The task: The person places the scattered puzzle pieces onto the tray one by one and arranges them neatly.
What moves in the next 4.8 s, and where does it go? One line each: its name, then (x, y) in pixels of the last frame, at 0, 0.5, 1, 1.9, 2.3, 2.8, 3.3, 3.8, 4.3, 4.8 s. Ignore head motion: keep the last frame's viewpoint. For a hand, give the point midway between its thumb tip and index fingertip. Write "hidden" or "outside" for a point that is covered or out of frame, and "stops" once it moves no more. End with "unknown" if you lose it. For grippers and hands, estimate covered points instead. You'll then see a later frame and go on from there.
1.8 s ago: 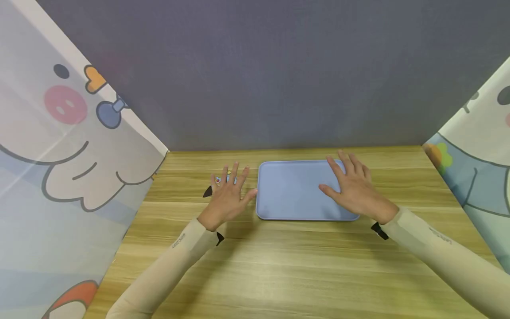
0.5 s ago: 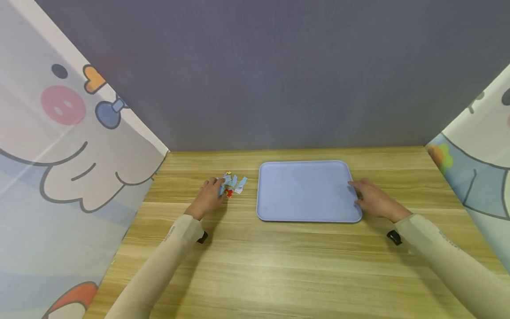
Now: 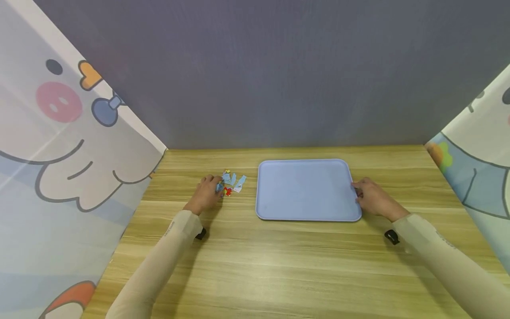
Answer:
blue puzzle piece with white end: (240, 183) (240, 183) (240, 183) (241, 184) (242, 183) (246, 184) (258, 181) (263, 177) stops
left hand: (219, 186) (223, 181) (241, 185) (242, 188) (244, 188) (247, 187) (260, 183) (266, 180) (264, 178) (249, 175)
right hand: (359, 193) (359, 193) (356, 192) (354, 191) (353, 191) stops

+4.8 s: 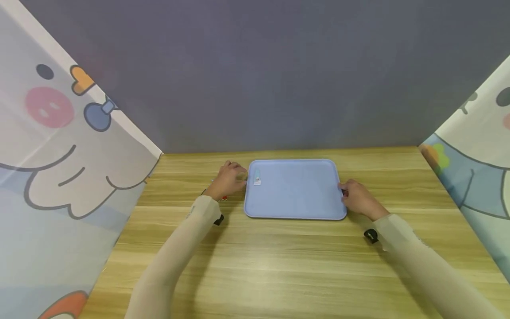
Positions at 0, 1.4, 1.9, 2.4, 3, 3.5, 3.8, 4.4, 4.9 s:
left hand: (245, 178) (211, 192) (213, 189) (216, 185) stops

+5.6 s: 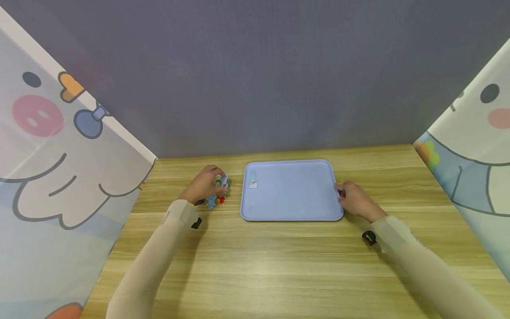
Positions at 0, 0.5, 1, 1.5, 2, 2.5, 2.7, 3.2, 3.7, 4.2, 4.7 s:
blue puzzle piece with red spot: (223, 182) (237, 180) (248, 180) (260, 180) stops
left hand: (223, 187) (237, 185) (251, 186) (263, 186) (263, 186) (243, 181) (232, 182) (221, 189) (217, 191) stops

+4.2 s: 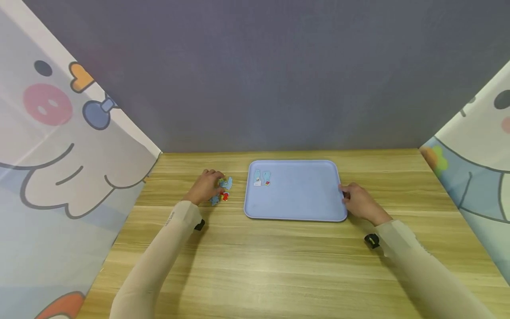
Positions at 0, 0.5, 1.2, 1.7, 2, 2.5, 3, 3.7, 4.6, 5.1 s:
blue and yellow puzzle piece: (223, 182) (222, 182) (223, 180) (225, 180) (228, 179) (239, 176) (258, 174) (276, 178) stops
left hand: (222, 185) (222, 184) (223, 182) (224, 181) (227, 182) (237, 181) (256, 179) (277, 183) (274, 179) (259, 178)

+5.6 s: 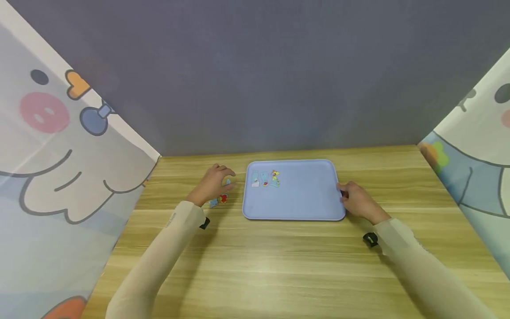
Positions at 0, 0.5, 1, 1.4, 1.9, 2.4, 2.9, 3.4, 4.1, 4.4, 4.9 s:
blue puzzle piece with green marks: (214, 202) (214, 202) (215, 197) (214, 198) (214, 197) (216, 196) (216, 196) (218, 190) (230, 186) (237, 184) (256, 179)
left hand: (232, 183) (216, 193) (211, 198) (211, 201) (210, 201) (214, 200) (214, 198) (217, 193) (231, 192) (239, 188) (259, 182)

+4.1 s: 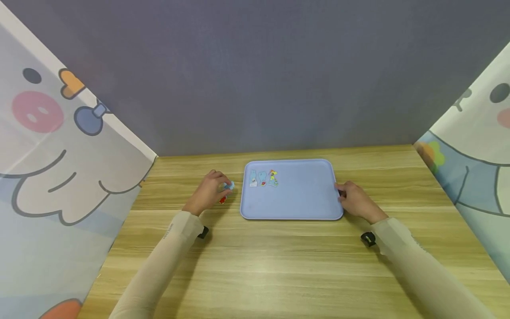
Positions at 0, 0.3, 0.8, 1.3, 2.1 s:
blue puzzle piece with green marks: (228, 186) (235, 184) (253, 179) (275, 179) (287, 177)
left hand: (228, 192) (237, 188) (257, 182) (278, 184) (289, 180)

